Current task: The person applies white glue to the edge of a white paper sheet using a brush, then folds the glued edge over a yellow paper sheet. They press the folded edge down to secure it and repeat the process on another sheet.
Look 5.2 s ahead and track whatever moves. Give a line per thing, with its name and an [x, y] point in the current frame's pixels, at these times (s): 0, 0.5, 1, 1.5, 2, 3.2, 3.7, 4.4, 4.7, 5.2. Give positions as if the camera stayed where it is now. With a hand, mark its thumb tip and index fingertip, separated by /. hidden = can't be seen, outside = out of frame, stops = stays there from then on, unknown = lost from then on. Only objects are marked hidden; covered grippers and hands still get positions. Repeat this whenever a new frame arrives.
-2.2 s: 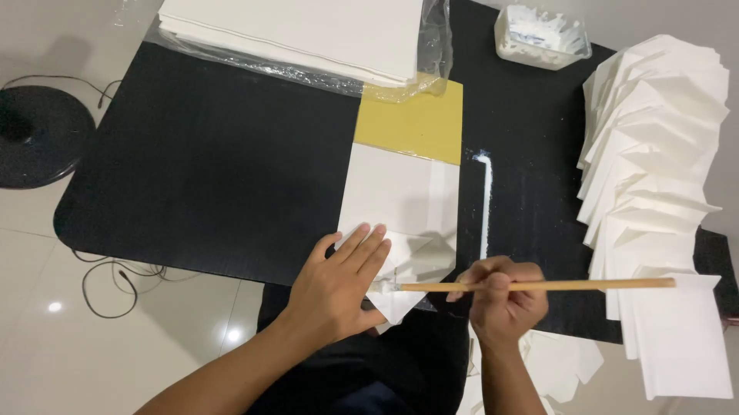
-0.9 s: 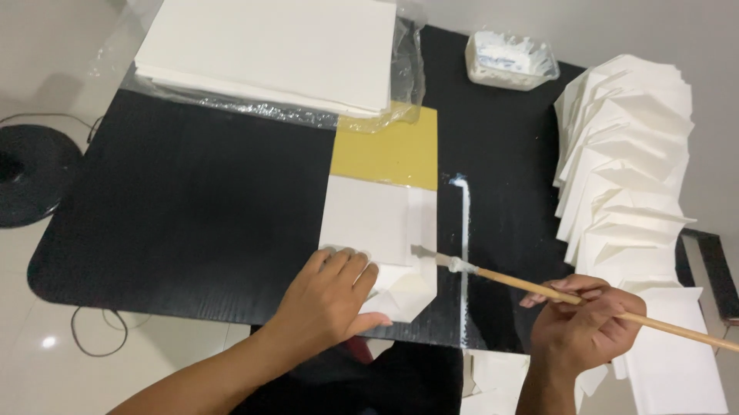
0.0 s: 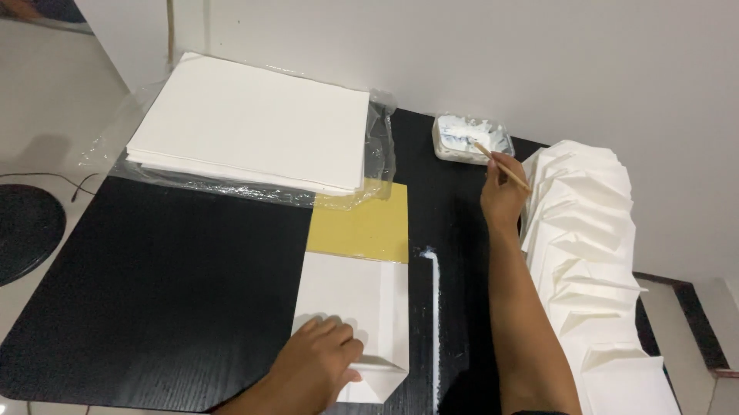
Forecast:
yellow card template: [359, 234] [359, 234] [359, 234] [359, 234] [359, 234] [338, 255] [347, 276] [288, 373] [294, 356] [329, 357]
folded white paper envelope: [352, 317] [351, 318] [346, 321] [348, 329] [346, 336] [284, 359] [277, 376] outside outside [223, 403]
left hand: [355, 379]/[355, 357] [349, 378]/[347, 341] [336, 374]/[331, 359] [338, 405]/[339, 379] outside/[336, 380] [252, 408]/outside outside outside outside outside
right hand: [493, 160]/[492, 155] [406, 320]/[406, 289] [356, 379]/[370, 364] outside/[347, 376] outside/[343, 391] [354, 266]/[381, 216] [365, 259]/[398, 241] outside [310, 356]/[332, 309] [399, 305]/[394, 330]

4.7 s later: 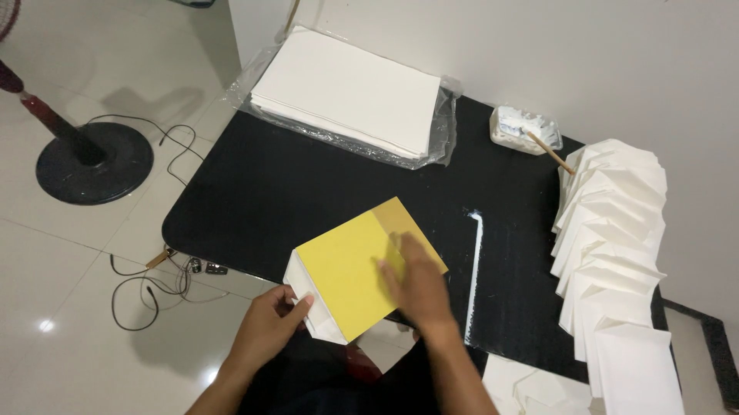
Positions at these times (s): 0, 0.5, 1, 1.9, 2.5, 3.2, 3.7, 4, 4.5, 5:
yellow card template: [364, 265] [391, 270] [428, 285] [425, 245] [383, 216] [383, 216] [383, 216] [385, 227] [390, 236] [398, 292]
folded white paper envelope: [311, 300] [314, 282] [350, 289] [292, 223] [400, 281] [626, 370] [606, 344] [611, 348] [633, 362] [633, 362]
left hand: [312, 298]/[294, 315] [316, 288]/[309, 302] [349, 290]/[333, 306] [241, 236]/[240, 238] [371, 240]/[373, 238] [554, 333]/[559, 315] [496, 301]/[491, 287] [439, 283]/[441, 264] [379, 271]/[347, 223] [386, 276]/[371, 228]
right hand: [380, 262]/[397, 235] [454, 236]/[445, 257] [499, 258]/[493, 272] [456, 178]/[458, 182] [487, 258]/[472, 218] [677, 368]/[695, 365] [657, 336]/[670, 333] [678, 354]/[685, 347] [445, 300]/[464, 273] [445, 295]/[500, 270]

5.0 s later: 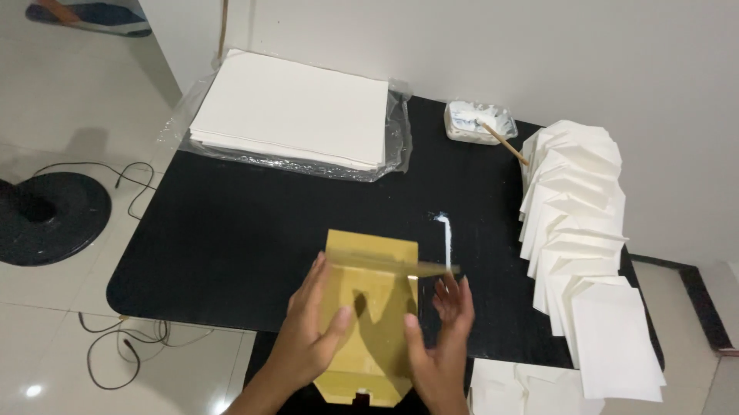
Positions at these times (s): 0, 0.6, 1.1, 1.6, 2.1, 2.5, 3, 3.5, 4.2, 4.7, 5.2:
yellow card template: [369, 317] [373, 264] [385, 236] stops
left hand: [348, 309]/[328, 258] [364, 268]/[339, 230] [378, 232]/[354, 197] [379, 232]/[357, 196] [379, 232]/[357, 197] [379, 233]/[359, 197] [378, 233]/[357, 198] [379, 233]/[358, 197] [318, 158]/[321, 141] [311, 145]/[312, 144] [318, 145]/[311, 148]
right hand: [413, 317]/[465, 280] [373, 322]/[398, 280] [385, 301]/[414, 269] [385, 302]/[415, 272] [386, 304]/[413, 274] [386, 305]/[412, 275] [387, 306]/[414, 274] [387, 307]/[412, 275] [494, 332]/[503, 315] unknown

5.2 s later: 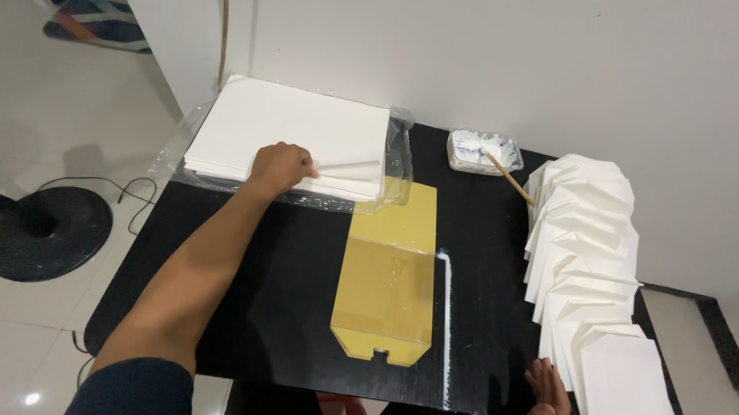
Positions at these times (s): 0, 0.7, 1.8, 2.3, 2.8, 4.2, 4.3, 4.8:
yellow card template: [388, 269] [388, 269] [390, 264] [396, 255] [383, 269] stops
white paper sheet: [294, 127] [272, 224] [274, 321] [274, 333] [290, 308] [319, 304] stops
left hand: [315, 172]/[308, 174] [264, 276]/[264, 290] [242, 365]/[233, 304] [236, 371]/[247, 306] [283, 352]/[269, 297] [309, 364]/[302, 282] stops
right hand: [546, 399]/[554, 369] [536, 377]/[554, 361] [409, 350]/[408, 338] [436, 314]/[436, 304] [403, 347]/[401, 340] [400, 355]/[393, 346] [400, 354]/[394, 348] [405, 355]/[398, 351]

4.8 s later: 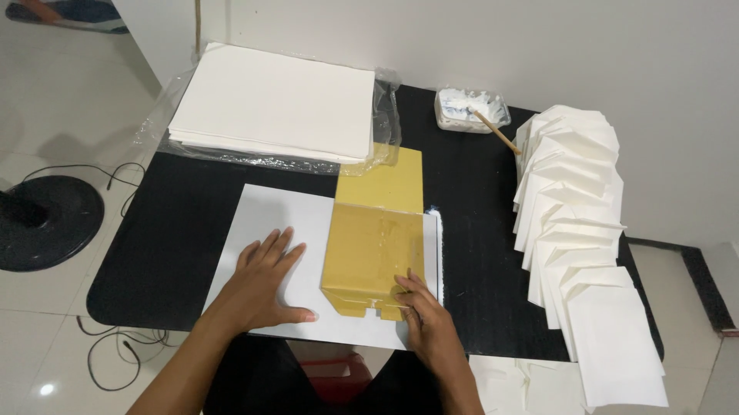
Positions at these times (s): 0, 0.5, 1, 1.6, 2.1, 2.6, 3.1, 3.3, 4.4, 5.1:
left hand: [314, 321]/[302, 246] [313, 322]/[301, 246] [314, 321]/[302, 245] [314, 320]/[302, 246] [316, 322]/[302, 247] [315, 321]/[303, 247] [316, 321]/[304, 247] [316, 320]/[304, 247] [317, 320]/[305, 247] [259, 340]/[236, 263]
right hand: [403, 308]/[395, 304] [391, 309]/[386, 307] [394, 300]/[390, 300] [398, 301]/[396, 301] [394, 299]/[395, 298] [391, 295]/[393, 296] [391, 295]/[393, 294] [391, 296]/[393, 295] [391, 303]/[394, 297] [386, 304]/[399, 289]

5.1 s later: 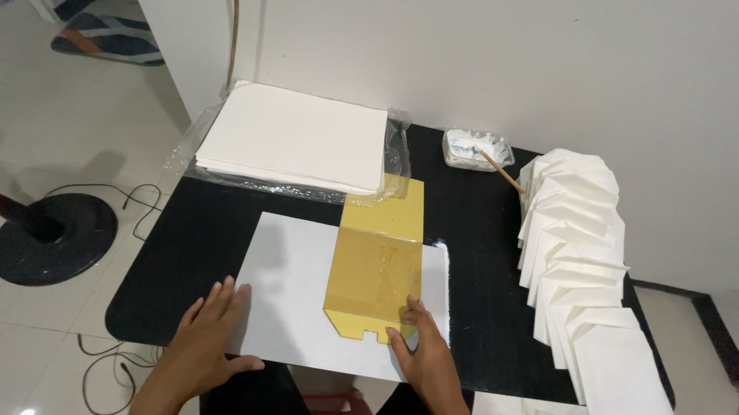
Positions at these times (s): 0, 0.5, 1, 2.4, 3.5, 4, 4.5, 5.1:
yellow card template: [378, 259] [378, 259] [402, 239] [381, 215] stops
white paper sheet: [318, 294] [319, 293] [366, 298] [368, 302] [378, 302] [375, 302] [375, 304] [365, 305]
left hand: [261, 366]/[245, 286] [271, 344]/[268, 291] [358, 280]/[340, 257] [351, 357]/[351, 314] [340, 349]/[365, 261] [351, 332]/[369, 269] [359, 319]/[384, 269] [363, 320]/[383, 260]
right hand: [389, 335]/[402, 320] [389, 332]/[402, 319] [390, 333]/[402, 314] [373, 284]/[384, 252] [435, 379]/[452, 400] [433, 343]/[449, 338] [421, 314]/[443, 304] [391, 317]/[407, 290]

